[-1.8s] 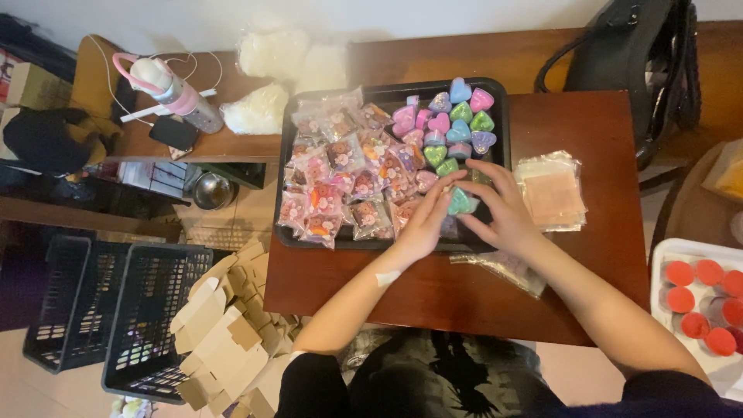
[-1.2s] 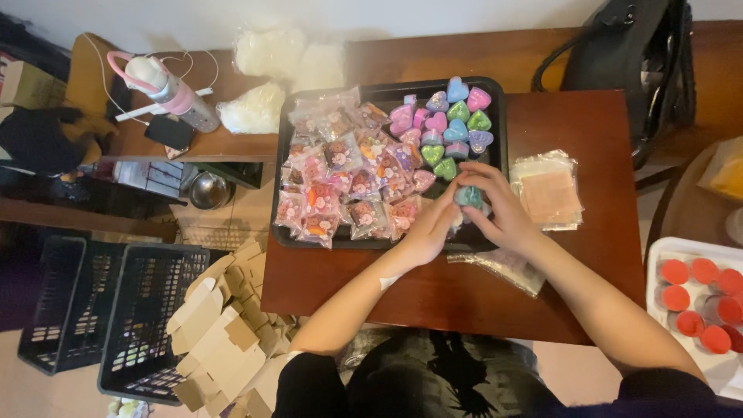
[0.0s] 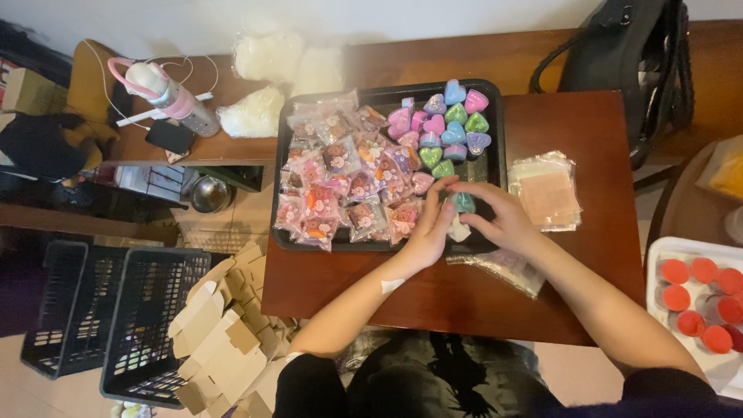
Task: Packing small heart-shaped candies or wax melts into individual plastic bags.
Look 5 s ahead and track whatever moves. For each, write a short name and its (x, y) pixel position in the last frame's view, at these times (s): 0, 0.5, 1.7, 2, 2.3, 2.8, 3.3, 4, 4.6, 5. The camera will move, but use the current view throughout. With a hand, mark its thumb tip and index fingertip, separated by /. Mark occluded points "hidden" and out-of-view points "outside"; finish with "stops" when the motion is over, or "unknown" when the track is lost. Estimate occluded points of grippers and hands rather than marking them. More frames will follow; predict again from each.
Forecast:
left hand: (450, 203)/(454, 179) (444, 197)/(459, 189) (447, 202)/(460, 181) (443, 202)/(447, 175) (456, 211)/(446, 172) (456, 211)/(448, 185) (460, 214)/(453, 186) (447, 202)/(443, 187) (464, 215)/(451, 187) (460, 212)/(449, 188)
right hand: (459, 220)/(456, 187) (456, 230)/(455, 196) (458, 223)/(461, 187) (458, 214)/(467, 183) (461, 216)/(470, 183) (464, 213)/(468, 184) (468, 210)/(474, 184) (455, 225)/(458, 197) (469, 211)/(480, 182) (463, 214)/(471, 188)

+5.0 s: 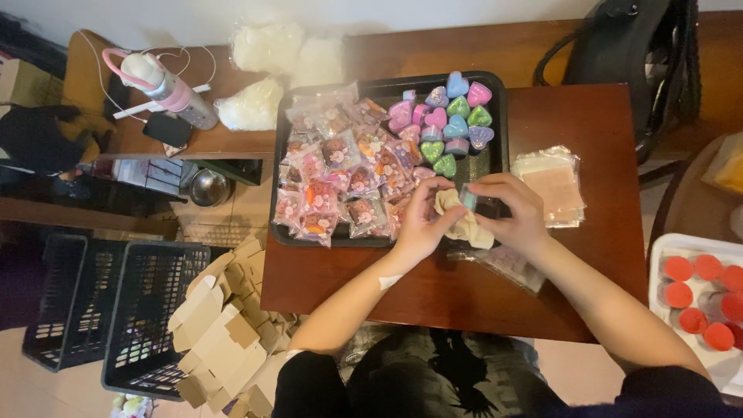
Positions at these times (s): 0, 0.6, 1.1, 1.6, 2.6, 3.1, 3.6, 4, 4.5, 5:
green, teal and purple layered heart: (469, 199) (488, 186) (483, 186) (483, 186) (483, 186) (483, 186) (483, 186) (484, 190) (484, 194) (490, 198)
crumpled beige tissue: (461, 219) (443, 214) hidden hidden hidden hidden hidden hidden (418, 188) (423, 197)
small clear pink-tinted plastic bag: (551, 189) (551, 189) (551, 189) (574, 192) (578, 181) (592, 138) (640, 112) (488, 183) (456, 199) (456, 215)
left hand: (462, 212)/(451, 187) (426, 201)/(443, 190) (471, 216)/(475, 211) (502, 226)/(507, 215) (536, 222)/(529, 193) (541, 226)/(526, 197) (530, 217)/(523, 191) (462, 188)/(469, 179) (445, 183)/(437, 185) (451, 196)/(438, 193)
right hand: (465, 214)/(473, 188) (487, 201)/(483, 172) (541, 211)/(546, 186) (553, 196)/(552, 178) (560, 151)/(559, 145) (587, 111)/(589, 116) (635, 102)/(635, 105) (469, 201)/(473, 194) (478, 218)/(482, 174) (487, 209)/(498, 186)

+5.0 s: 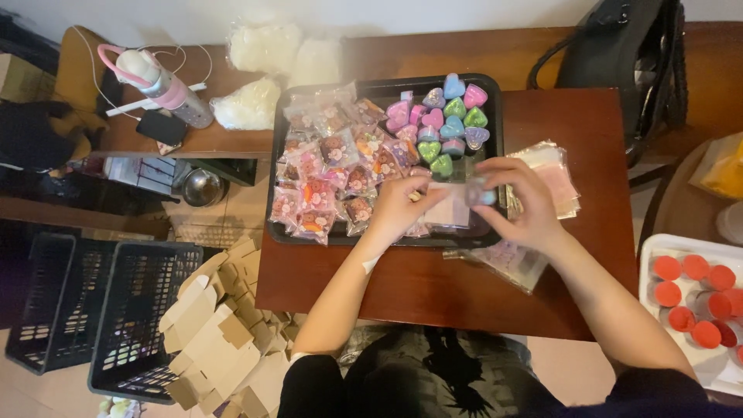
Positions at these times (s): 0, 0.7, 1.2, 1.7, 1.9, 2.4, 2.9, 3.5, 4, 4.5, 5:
green, teal and purple layered heart: (481, 195) (466, 194) (467, 209) (470, 211) (471, 213) (466, 213) (460, 201) (458, 209) (459, 209) (466, 209) (471, 212)
crumpled beige tissue: (416, 195) (419, 203) (421, 209) (423, 209) (423, 208) (427, 209) (426, 204) hidden hidden hidden (434, 211)
small clear pink-tinted plastic bag: (447, 204) (443, 216) (442, 222) (444, 221) (445, 221) (446, 217) (449, 208) (450, 209) (452, 208) (460, 207) (464, 208)
left hand: (443, 194)/(430, 191) (448, 208)/(452, 205) (451, 222)/(451, 218) (453, 223)/(453, 215) (454, 224)/(453, 215) (455, 228)/(456, 206) (459, 216)/(461, 185) (455, 219)/(461, 195) (457, 225)/(461, 195) (462, 214)/(463, 192) (464, 216)/(464, 197)
right hand: (478, 206)/(489, 183) (478, 202)/(470, 179) (481, 212)/(467, 191) (481, 217)/(469, 195) (483, 217)/(470, 198) (478, 223)/(466, 197) (465, 214)/(465, 190) (474, 211)/(467, 190) (478, 210)/(482, 204) (482, 198)/(485, 198) (483, 201)/(490, 201)

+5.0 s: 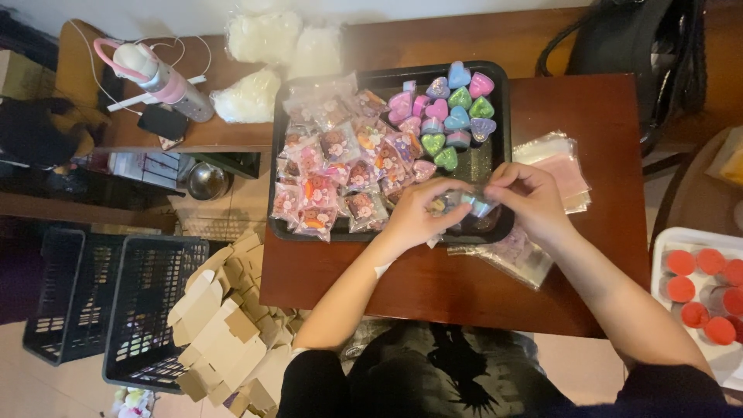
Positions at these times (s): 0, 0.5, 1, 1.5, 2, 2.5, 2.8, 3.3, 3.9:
green, teal and purple layered heart: (475, 206) (476, 205) (454, 214) (454, 216) (455, 219) (459, 218) (458, 219) (454, 214) (377, 200)
crumpled beige tissue: (437, 206) (434, 202) (430, 199) (426, 196) (422, 193) (415, 190) (414, 189) (412, 187) hidden
small clear pink-tinted plastic bag: (468, 202) (471, 203) (460, 200) (461, 195) (462, 199) (463, 201) (462, 200) (459, 200) (380, 195)
left hand: (468, 210)/(468, 190) (467, 203)/(468, 187) (447, 185)/(452, 169) (456, 189)/(456, 169) (453, 191)/(454, 176) (442, 188)/(450, 181) (437, 184)/(445, 183) (444, 189)/(435, 169) (388, 207)/(394, 195)
right hand: (488, 195)/(495, 195) (500, 176)/(504, 173) (479, 192)/(477, 183) (481, 182)/(486, 177) (481, 185)/(479, 175) (492, 181)/(485, 177) (493, 186)/(486, 186) (481, 190)/(488, 165) (441, 245)/(430, 212)

